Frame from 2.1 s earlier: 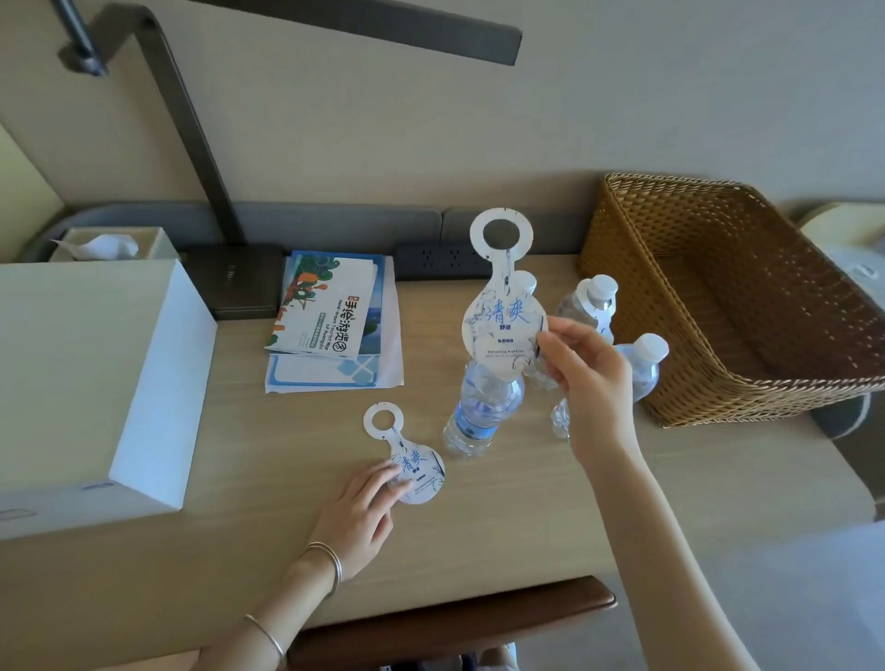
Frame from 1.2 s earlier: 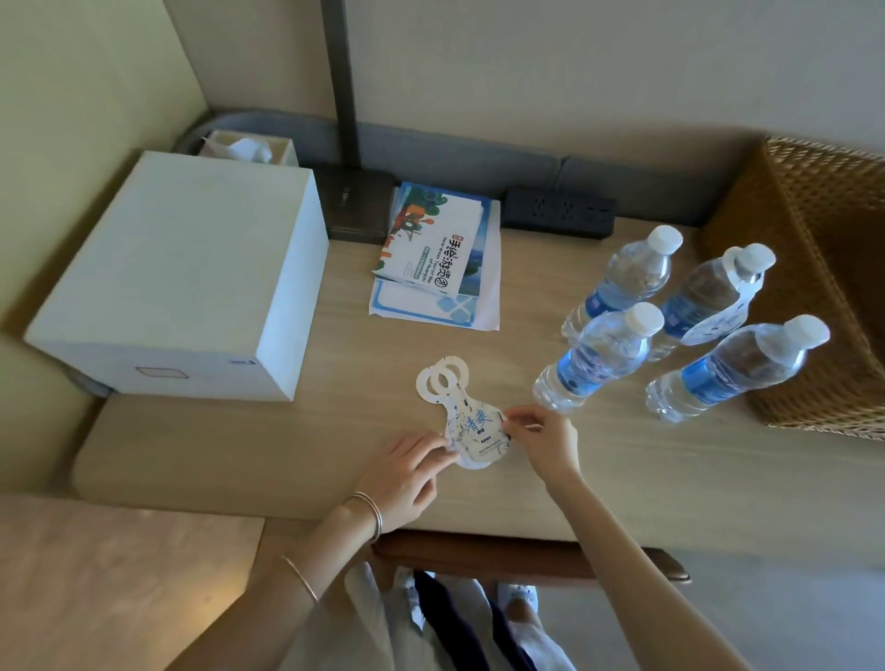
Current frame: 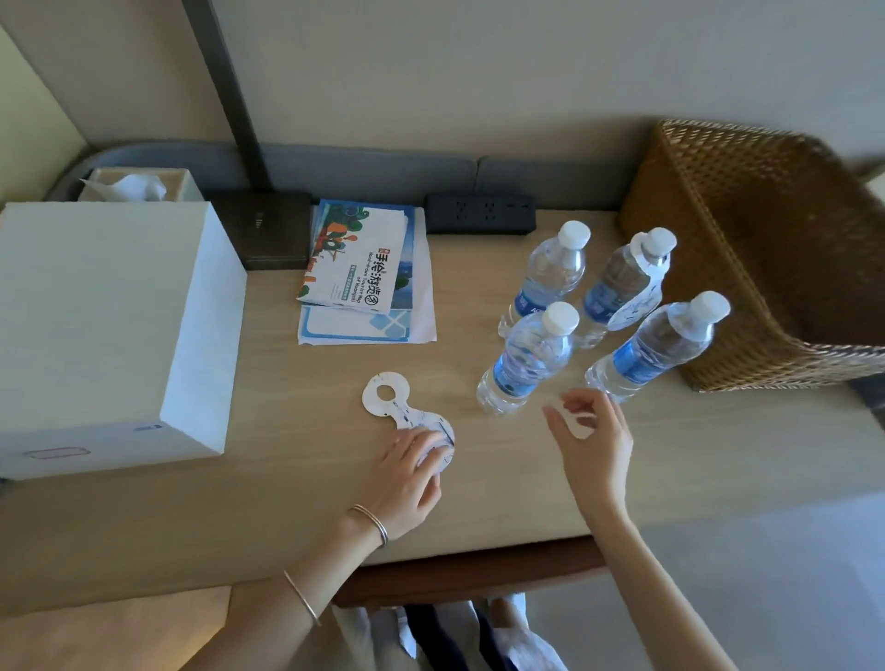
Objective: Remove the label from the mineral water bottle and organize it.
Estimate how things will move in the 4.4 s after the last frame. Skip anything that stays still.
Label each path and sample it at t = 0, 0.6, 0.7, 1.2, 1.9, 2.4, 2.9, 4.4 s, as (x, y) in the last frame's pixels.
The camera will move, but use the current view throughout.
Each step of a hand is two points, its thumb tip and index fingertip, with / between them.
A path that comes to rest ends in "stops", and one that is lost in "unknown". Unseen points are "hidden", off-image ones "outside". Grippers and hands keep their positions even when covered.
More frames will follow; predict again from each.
white paper bottle-neck tag: (642, 297) (642, 297) (642, 297) (642, 297) (642, 297) (619, 298) (648, 264) (411, 431)
water bottle with blue label: (650, 350) (642, 351) (644, 349) (690, 345) stops
left hand: (432, 473)/(445, 453) (488, 488)/(507, 467) (487, 488)/(507, 468) (486, 487)/(508, 468) (478, 496)/(506, 470) (481, 494)/(507, 471) (480, 494)/(506, 471) (386, 506)/(403, 471)
right hand: (546, 410)/(561, 402) (636, 361)/(703, 337) (640, 356)/(706, 333) (679, 371)/(725, 352) (616, 315)/(663, 298) (632, 322)/(641, 324) (671, 279)/(679, 277) (439, 433)/(438, 427)

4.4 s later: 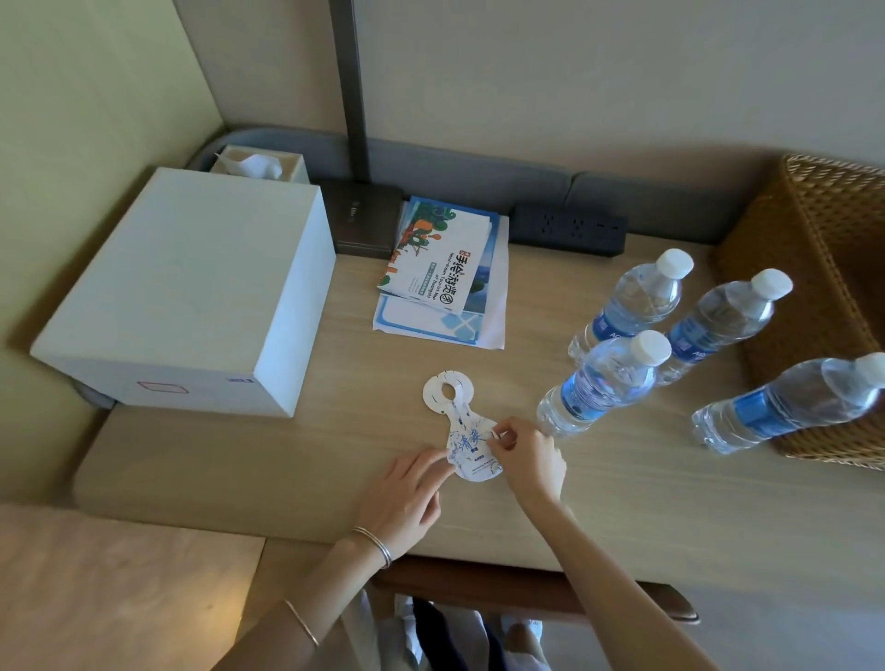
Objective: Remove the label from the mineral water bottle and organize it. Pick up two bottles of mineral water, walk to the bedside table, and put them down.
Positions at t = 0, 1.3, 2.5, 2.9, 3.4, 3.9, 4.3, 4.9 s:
water bottle with blue label: (599, 386) (600, 390) (655, 449) (642, 445) (635, 472) (639, 465) (637, 457) outside
water bottle with blue label: (777, 407) (777, 407) (794, 456) (765, 496) (761, 487) (752, 481) (753, 541) outside
left hand: (432, 500)/(455, 470) (598, 443)/(561, 395) (649, 470)/(626, 416) (609, 490)/(606, 417) (607, 485)/(578, 435) (614, 500)/(608, 446) (644, 478)/(614, 433) outside/(865, 593)
right hand: (495, 441)/(495, 435) (722, 475)/(746, 462) (745, 478)/(797, 459) (745, 515)/(769, 484) (743, 504)/(767, 453) (727, 485)/(767, 453) (727, 536)/(772, 513) outside

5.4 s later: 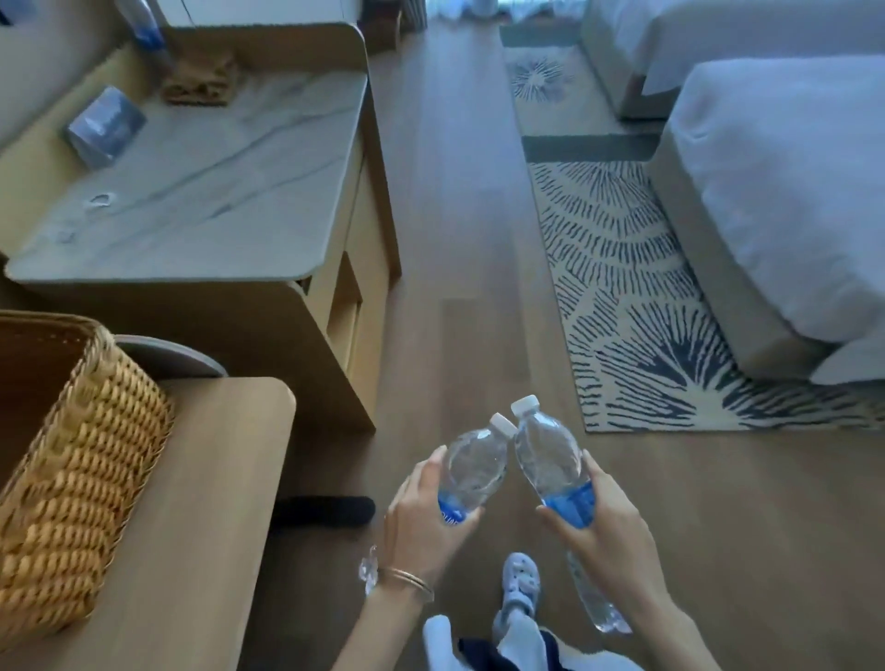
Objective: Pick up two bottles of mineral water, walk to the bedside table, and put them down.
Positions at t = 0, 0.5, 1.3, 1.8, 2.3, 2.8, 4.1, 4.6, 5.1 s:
water bottle with blue label: (442, 498) (541, 359) (534, 171) (563, 89) (576, 66) (578, 23) outside outside outside
water bottle with blue label: (566, 498) (641, 361) (618, 172) (637, 80) (637, 59) (632, 20) outside outside outside
left hand: (487, 510)/(450, 447) (575, 364)/(532, 319) (557, 175)/(531, 152) (582, 90)/(558, 72) (592, 65)/(571, 56) (592, 20)/(575, 13) outside outside outside
right hand: (539, 511)/(580, 449) (617, 362)/(654, 323) (603, 169)/(635, 155) (622, 78)/(643, 68) (624, 58)/(643, 53) (621, 18)/(639, 14) outside outside outside

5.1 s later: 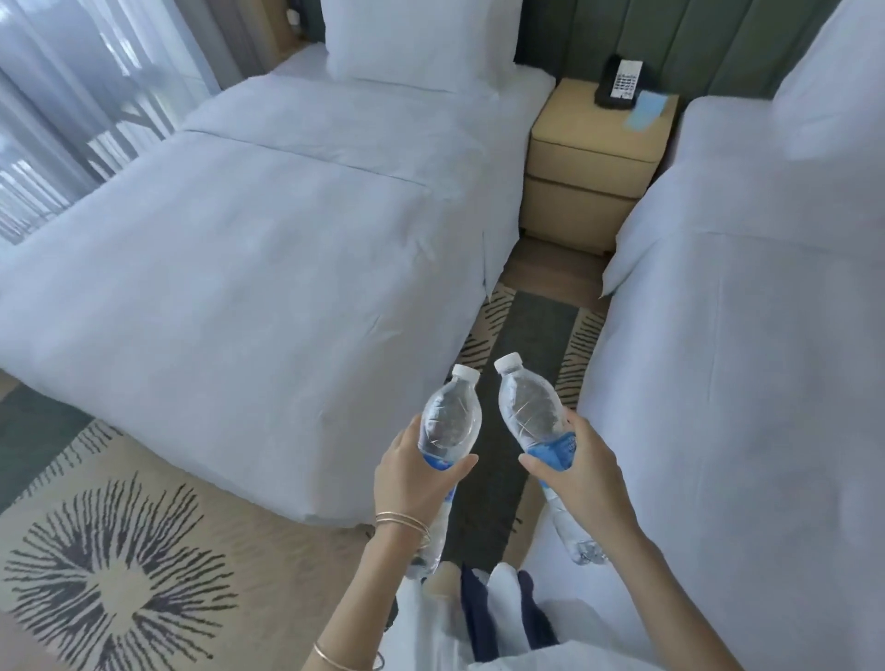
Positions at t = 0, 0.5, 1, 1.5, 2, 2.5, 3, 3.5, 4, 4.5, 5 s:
water bottle with blue label: (440, 459) (468, 279) (502, 186) (562, 117) (590, 64) (607, 49) (596, 97) (591, 107) (593, 102) (595, 100) (599, 96)
water bottle with blue label: (548, 448) (566, 295) (575, 196) (621, 115) (636, 63) (641, 52) (623, 101) (625, 112) (631, 109) (628, 105) (624, 100)
left hand: (473, 449)/(437, 411) (494, 269)/(472, 245) (525, 176)/(507, 161) (582, 100)/(563, 93) (609, 53)/(595, 46) (622, 41)/(612, 36) (609, 88)/(602, 81) (601, 105)/(594, 95) (597, 116)/(588, 100) (599, 120)/(586, 100) (595, 126)/(583, 105)
right hand: (516, 456)/(554, 410) (542, 289)/(577, 269) (555, 189)/(587, 179) (604, 108)/(629, 98) (623, 57)/(642, 48) (629, 44)/(648, 36) (611, 95)/(629, 82) (606, 112)/(627, 101) (609, 122)/(637, 106) (605, 127)/(632, 108) (604, 146)/(611, 137)

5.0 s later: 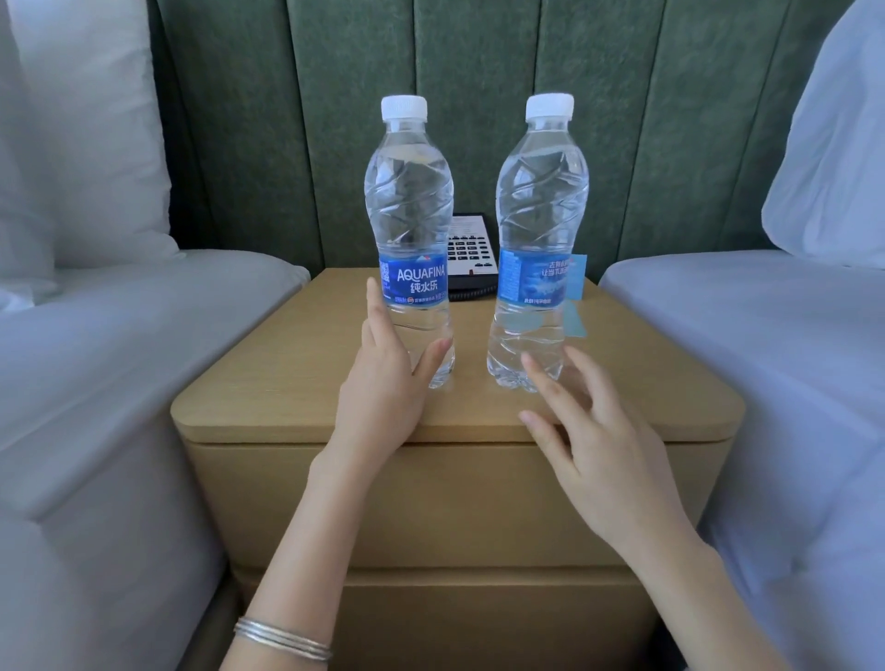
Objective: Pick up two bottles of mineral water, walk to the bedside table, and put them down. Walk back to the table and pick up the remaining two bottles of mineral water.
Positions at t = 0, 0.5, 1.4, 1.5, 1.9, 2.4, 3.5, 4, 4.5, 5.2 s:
left hand: (446, 336)/(375, 271) (434, 403)/(428, 368) (420, 510)/(428, 402) (411, 458)/(423, 416) outside unknown
right hand: (523, 409)/(527, 364) (512, 388)/(508, 341) (553, 442)/(549, 407) (588, 392)/(581, 387) outside unknown

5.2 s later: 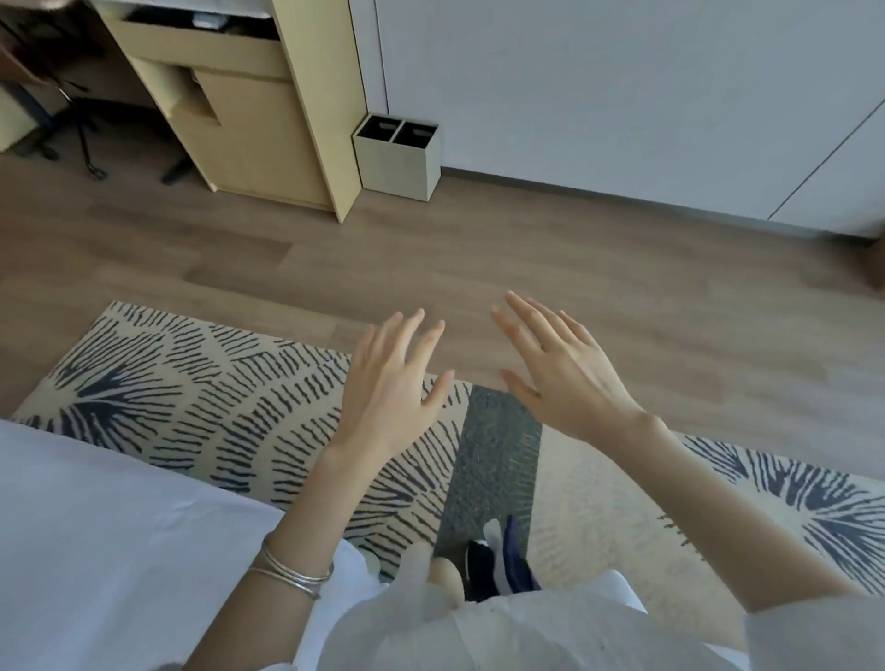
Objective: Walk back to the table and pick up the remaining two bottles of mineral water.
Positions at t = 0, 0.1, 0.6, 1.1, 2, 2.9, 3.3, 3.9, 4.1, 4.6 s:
left hand: (447, 367)/(434, 321) (439, 339)/(425, 298) (340, 214)/(328, 190) (254, 143)/(242, 131) (126, 52)/(111, 44) outside outside outside outside outside
right hand: (506, 371)/(501, 310) (498, 335)/(491, 279) (384, 212)/(373, 179) (298, 138)/(282, 109) (155, 43)/(135, 22) outside outside outside outside outside

